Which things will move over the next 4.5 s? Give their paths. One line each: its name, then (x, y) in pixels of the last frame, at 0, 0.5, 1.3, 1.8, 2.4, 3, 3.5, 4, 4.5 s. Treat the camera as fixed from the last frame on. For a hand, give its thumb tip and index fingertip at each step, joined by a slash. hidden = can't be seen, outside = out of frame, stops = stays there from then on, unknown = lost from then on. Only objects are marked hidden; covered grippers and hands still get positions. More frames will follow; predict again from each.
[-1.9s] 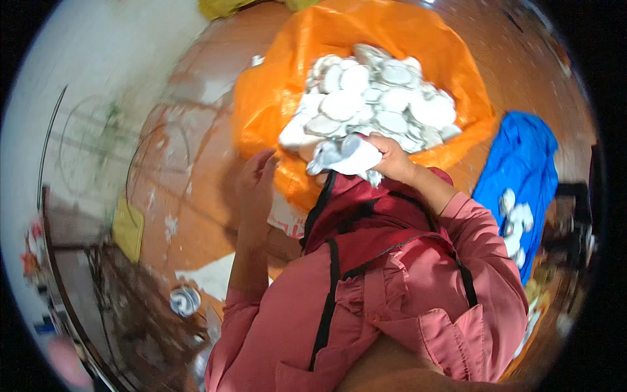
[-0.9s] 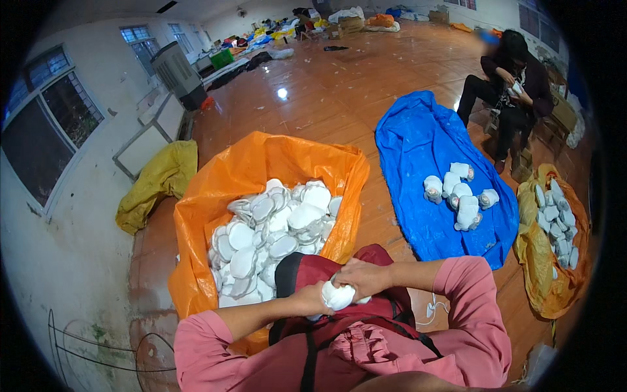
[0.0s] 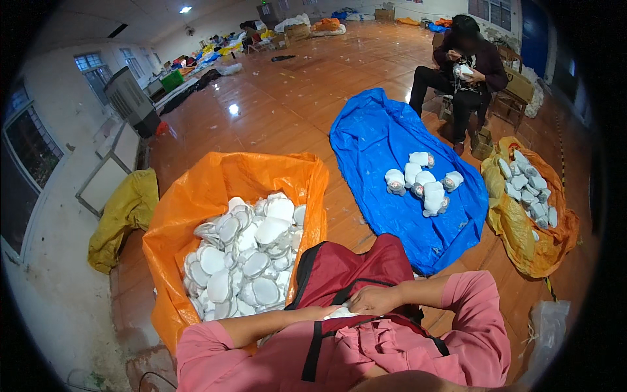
white and grey plush toy skin: (340, 314) (339, 307) (344, 302) (346, 305) (341, 301) (331, 303) (335, 305) (348, 300) (342, 306)
left hand: (334, 322)/(343, 305) (319, 300)/(340, 272) (327, 285)/(360, 262) (331, 294)/(355, 268) (325, 292)/(325, 288) (312, 315)/(310, 304) (313, 317)/(317, 308) (332, 310)/(328, 303) (342, 316)/(343, 314)
right hand: (356, 317)/(361, 311) (343, 308)/(346, 289) (345, 299)/(345, 284) (347, 300)/(347, 293) (349, 290)/(357, 288) (330, 315)/(345, 303) (344, 313)/(354, 309) (355, 300)/(358, 295) (342, 296)/(339, 289)

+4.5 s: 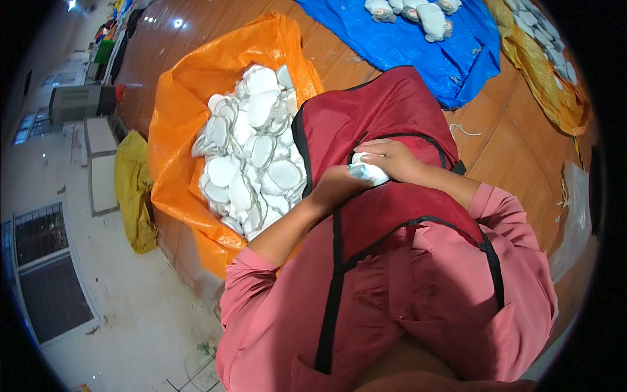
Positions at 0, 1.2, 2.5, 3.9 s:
white and grey plush toy skin: (367, 171) (376, 170) (373, 152) (365, 164)
left hand: (372, 183)/(372, 180) (377, 183)/(358, 180) (372, 152)/(381, 148) (355, 172)/(348, 136)
right hand: (363, 159)/(357, 151) (374, 150)/(375, 159) (379, 136)/(375, 139) (362, 164)/(362, 146)

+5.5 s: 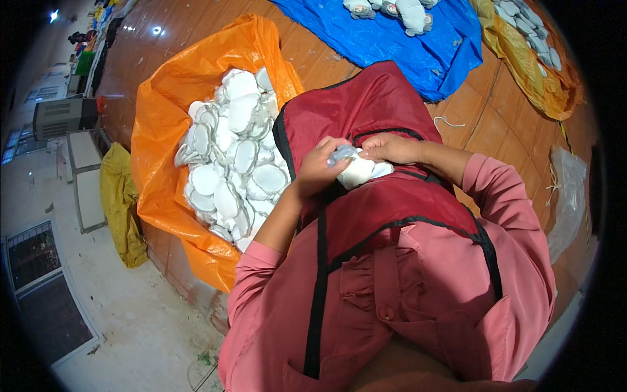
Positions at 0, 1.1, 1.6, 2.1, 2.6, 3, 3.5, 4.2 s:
white and grey plush toy skin: (358, 168) (344, 154) (313, 160) (317, 162) (318, 164) (320, 167) (322, 173) (323, 167)
left hand: (350, 162)/(346, 145) (339, 127)/(337, 122) (308, 126)/(306, 122) (304, 132)/(300, 123) (306, 138)/(301, 128) (306, 142)/(299, 134) (308, 154)/(299, 149) (311, 152)/(303, 148)
right hand: (360, 156)/(372, 164) (345, 143)/(358, 134) (313, 157)/(327, 147) (316, 153)/(329, 150) (325, 160)/(337, 154) (329, 161)/(343, 156) (332, 172)/(340, 169) (325, 162)/(328, 161)

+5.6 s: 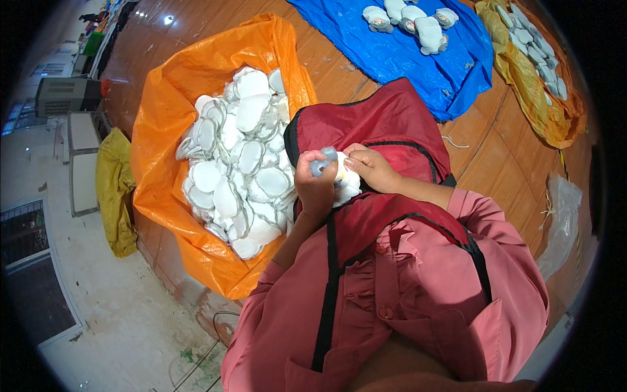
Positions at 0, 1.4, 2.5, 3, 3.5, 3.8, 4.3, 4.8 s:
white and grey plush toy skin: (341, 176) (347, 175) (344, 177) (330, 175) (319, 169) (318, 167) (321, 168) (323, 174)
left hand: (332, 163)/(321, 158) (343, 163)/(327, 151) (333, 157)/(318, 148) (314, 146)/(301, 139) (301, 136)/(290, 130) (297, 137)/(285, 132) (300, 136)/(292, 132) (308, 163)/(318, 143)
right hand: (345, 164)/(344, 168) (345, 151)/(339, 157) (345, 157)/(348, 163) (340, 176)/(345, 167) (319, 164)/(331, 162) (319, 162)/(330, 160) (331, 166)/(342, 165) (328, 166)/(337, 164)

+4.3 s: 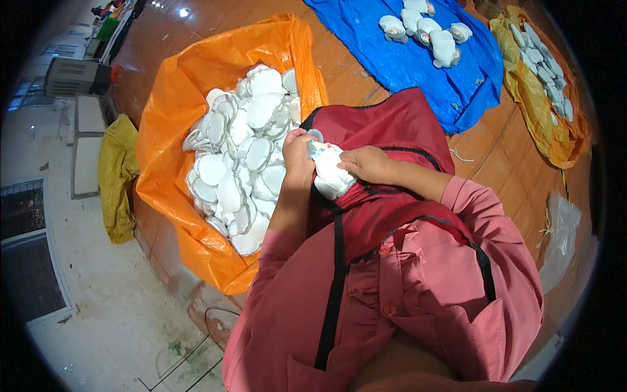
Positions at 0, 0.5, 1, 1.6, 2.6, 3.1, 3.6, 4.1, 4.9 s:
white and grey plush toy skin: (330, 170) (332, 175) (339, 175) (353, 172) (354, 164) (359, 183) (351, 170) (366, 181) (361, 184)
left hand: (311, 136)/(304, 131) (318, 163)/(329, 145) (321, 159)/(322, 152) (341, 160)/(338, 148) (351, 180)/(339, 158) (350, 189)/(354, 178) (346, 185)/(338, 166) (339, 188)/(348, 178) (337, 169)/(337, 158)
right hand: (340, 168)/(351, 168) (337, 168)/(345, 167) (343, 167)/(347, 165) (362, 163)/(374, 159) (361, 170)/(373, 156) (382, 183)/(396, 174) (372, 181)/(385, 175) (370, 146)/(368, 141) (364, 172)/(345, 157)

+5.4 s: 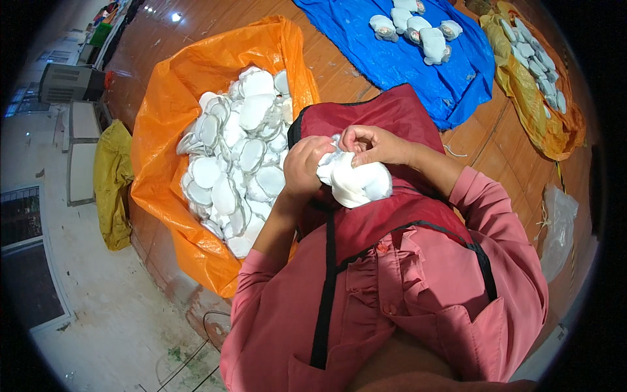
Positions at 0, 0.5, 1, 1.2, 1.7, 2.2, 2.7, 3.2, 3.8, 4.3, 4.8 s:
white and grey plush toy skin: (354, 178) (348, 173) (347, 179) (346, 180) (344, 179) (344, 180) (342, 175) (343, 175) (344, 178) (344, 182) (329, 163)
left hand: (332, 155)/(327, 146) (326, 154)/(329, 141) (332, 160)/(334, 147) (332, 161)/(336, 148) (332, 158)/(340, 146) (335, 161)/(341, 150) (334, 160)/(345, 147) (330, 165)/(344, 152) (331, 178)/(349, 158) (342, 181)/(347, 163) (325, 146)/(321, 136)
right hand: (353, 165)/(351, 153) (351, 153)/(338, 147) (351, 170)/(345, 160) (352, 176)/(345, 163) (352, 177)/(343, 163) (358, 180)/(348, 170) (362, 180)/(361, 169) (358, 176)/(355, 163) (367, 180)/(365, 173) (365, 173)/(358, 173) (338, 166)/(338, 149)

